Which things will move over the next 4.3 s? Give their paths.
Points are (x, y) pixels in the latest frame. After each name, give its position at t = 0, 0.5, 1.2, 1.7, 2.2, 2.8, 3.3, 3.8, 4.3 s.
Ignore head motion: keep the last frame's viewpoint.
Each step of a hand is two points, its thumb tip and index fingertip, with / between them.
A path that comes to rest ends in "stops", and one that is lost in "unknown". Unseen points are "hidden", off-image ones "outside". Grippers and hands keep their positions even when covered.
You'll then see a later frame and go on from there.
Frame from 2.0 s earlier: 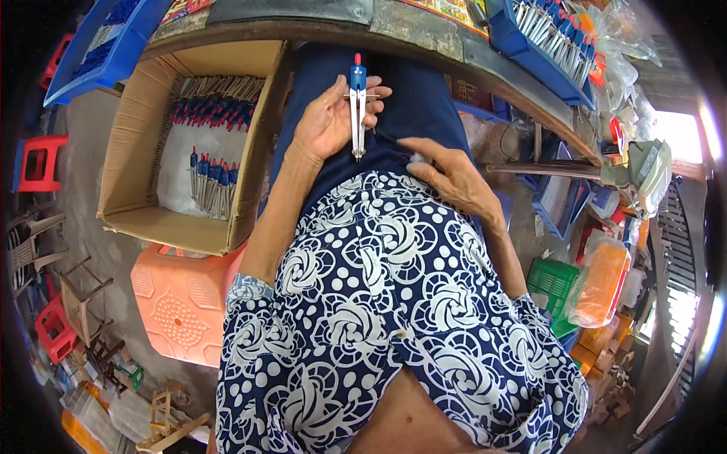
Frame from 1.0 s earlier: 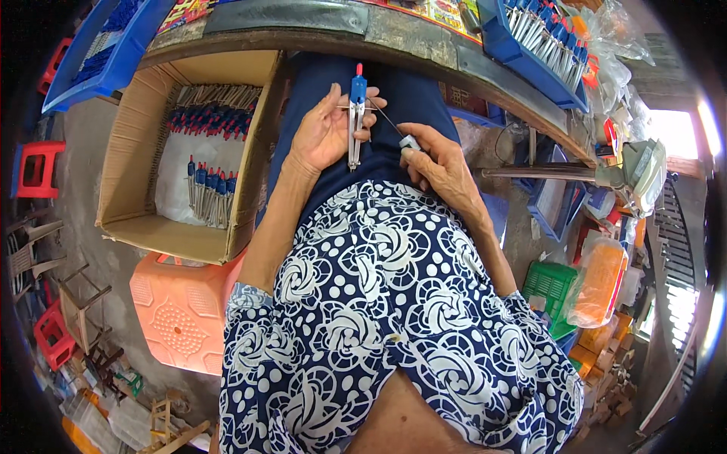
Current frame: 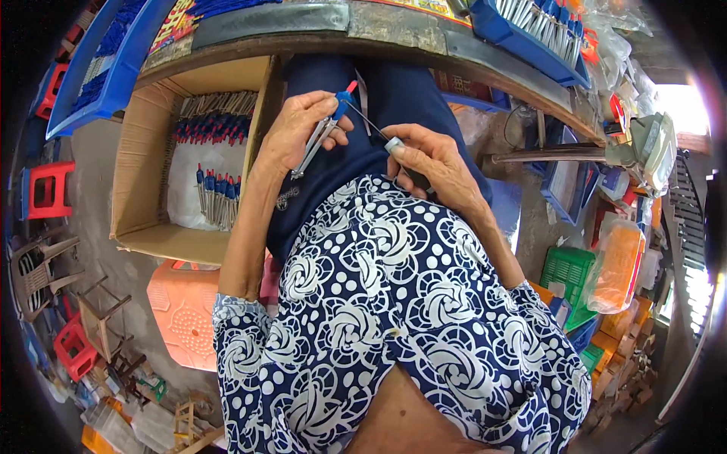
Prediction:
metal drawing compass with blue head and red tip: (325, 127) (321, 132) (330, 120) (333, 120) (339, 121) (339, 123) (344, 138) stops
screwdriver with black and grey handle: (395, 146) (386, 150) (388, 151) (391, 150) (388, 150) (396, 140) (398, 163) (382, 139) (397, 144)
left hand: (335, 99)/(345, 107) (337, 117)/(342, 116) (344, 120)/(345, 117) (343, 120)/(338, 115) (345, 123)/(339, 119) (341, 125)/(340, 132) (348, 140)/(342, 145) (343, 138)/(342, 144) (345, 138)/(341, 138)
right hand: (398, 149)/(384, 137) (389, 150)/(376, 143) (393, 150)/(378, 144) (392, 150)/(376, 146) (387, 155)/(377, 146) (400, 141)/(390, 133) (404, 162)/(392, 169) (385, 156)/(375, 127) (405, 146)/(401, 149)

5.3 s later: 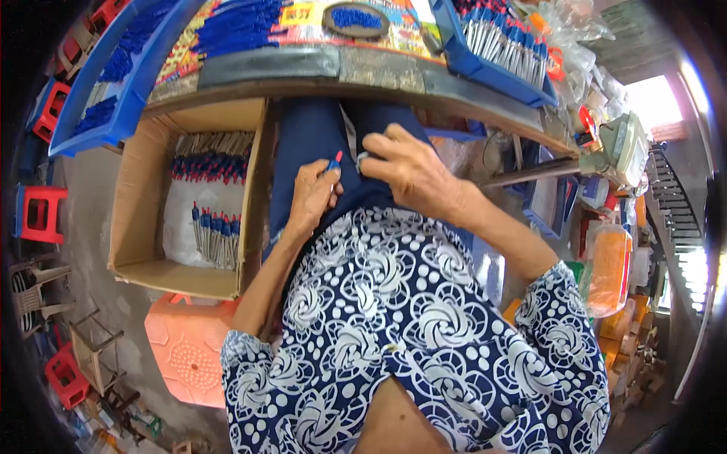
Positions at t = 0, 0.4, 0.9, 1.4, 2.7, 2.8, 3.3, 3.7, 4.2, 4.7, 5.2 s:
metal drawing compass with blue head and red tip: (332, 170) (330, 171) (331, 171) (332, 171) (332, 171) (333, 172) (341, 167) (340, 168) (347, 165) (329, 177) (321, 179)
screwdriver with black and grey handle: (363, 162) (369, 154) (361, 151) (358, 149) (368, 164) (388, 171) (389, 153) (368, 160) (362, 162) (404, 113) (416, 62)
left hand: (339, 172)/(340, 184) (339, 172)/(341, 181) (341, 173)/(342, 182) (341, 174)/(343, 182) (341, 176)/(345, 179) (342, 176)/(344, 180) (349, 174)/(353, 173) (350, 176)/(353, 172) (348, 172)/(350, 169) (337, 170)/(341, 167) (329, 163)/(336, 160)
right hand: (384, 172)/(375, 168) (376, 144)/(381, 128) (372, 143)/(354, 117) (366, 141)/(356, 109) (387, 159)/(368, 142) (419, 182)/(390, 160) (370, 169)/(371, 163) (355, 167)/(355, 158) (359, 168)/(361, 156) (388, 118)/(390, 123) (400, 67)/(404, 75)

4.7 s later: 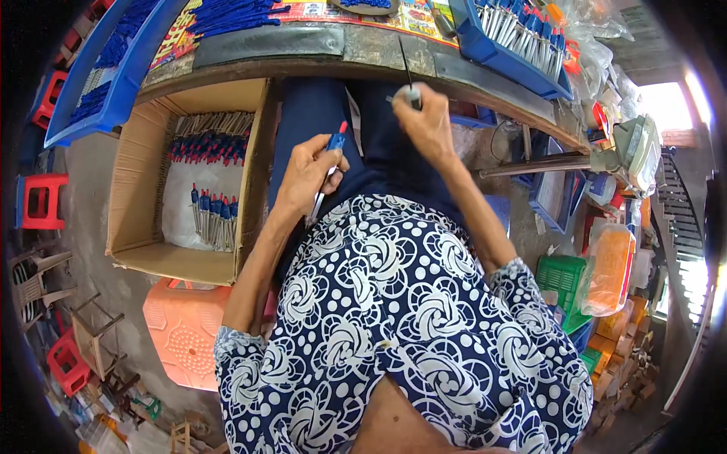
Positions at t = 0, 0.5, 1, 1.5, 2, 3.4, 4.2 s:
screwdriver with black and grey handle: (412, 95) (426, 42) (384, 164) (386, 171) (389, 172) (374, 167) (398, 173)
right hand: (395, 100)/(398, 105) (410, 47)/(413, 56) (392, 170)/(380, 156) (394, 175)/(380, 166) (399, 175)/(383, 169) (403, 192)/(395, 174) (403, 189)/(395, 179)

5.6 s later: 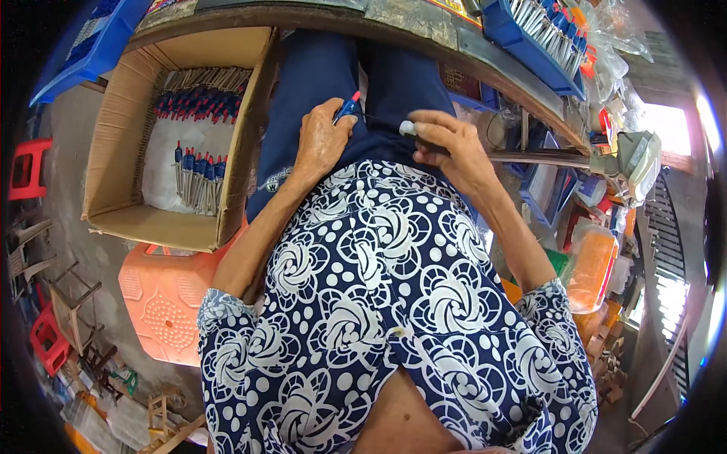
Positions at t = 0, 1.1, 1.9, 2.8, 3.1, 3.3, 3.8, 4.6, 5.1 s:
screwdriver with black and grey handle: (408, 128) (411, 135) (396, 98) (390, 91) (389, 95) (391, 100) (393, 100) (420, 106) (383, 106)
right hand: (420, 125)/(410, 122) (413, 134)/(411, 139) (409, 77)/(421, 61) (409, 87)/(401, 57) (406, 102)/(391, 67) (413, 99)/(403, 68) (408, 109)/(394, 78) (406, 117)/(409, 112) (363, 110)/(365, 104)

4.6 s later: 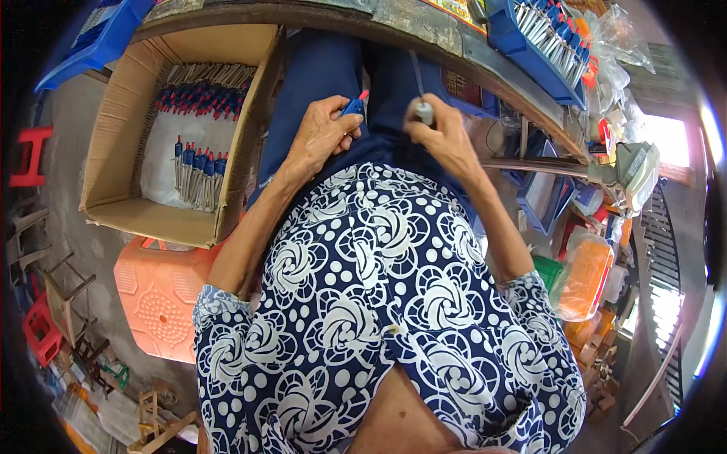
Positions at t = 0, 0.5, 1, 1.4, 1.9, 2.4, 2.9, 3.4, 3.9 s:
screwdriver with black and grey handle: (424, 111) (387, 109) (384, 109) (378, 110) (384, 107) (385, 109) (381, 110) (386, 111) (389, 110)
right hand: (410, 121)/(413, 117) (366, 113)/(368, 106) (366, 110)/(368, 107) (362, 110)/(368, 106) (371, 111)/(374, 111) (366, 114)/(367, 115) (368, 110)/(371, 111) (372, 113)/(373, 117) (373, 117)/(372, 118)

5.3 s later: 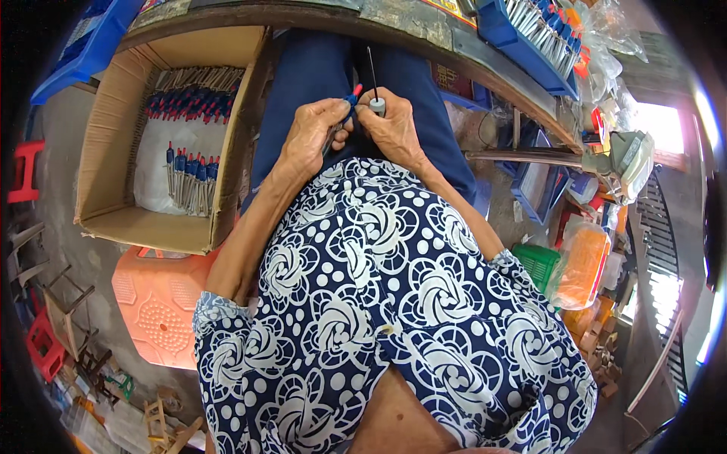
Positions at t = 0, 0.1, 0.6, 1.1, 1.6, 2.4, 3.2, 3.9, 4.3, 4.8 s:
metal drawing compass with blue head and red tip: (342, 118) (342, 117) (344, 117) (344, 117) (348, 115) (330, 116) (335, 116) (339, 122) (334, 141) (357, 139)
screwdriver with black and grey handle: (377, 106) (375, 105) (378, 107) (378, 107) (377, 107) (413, 92) (466, 19) (463, 22) (461, 24) hidden
left hand: (347, 105)/(352, 115) (347, 105)/(353, 115) (350, 105)/(356, 113) (350, 105)/(355, 115) (352, 105)/(356, 119) (333, 92)/(346, 100) (343, 107)/(347, 98) (346, 110)/(355, 103) (352, 124)/(355, 104) (366, 150)/(359, 127)
right hand: (360, 107)/(364, 110) (360, 108)/(363, 111) (363, 110)/(366, 111) (364, 112)/(365, 109) (365, 111)/(365, 110) (389, 92)/(390, 95) (449, 21)/(448, 20) (450, 10)/outside (375, 132)/(362, 105) (377, 143)/(376, 124)

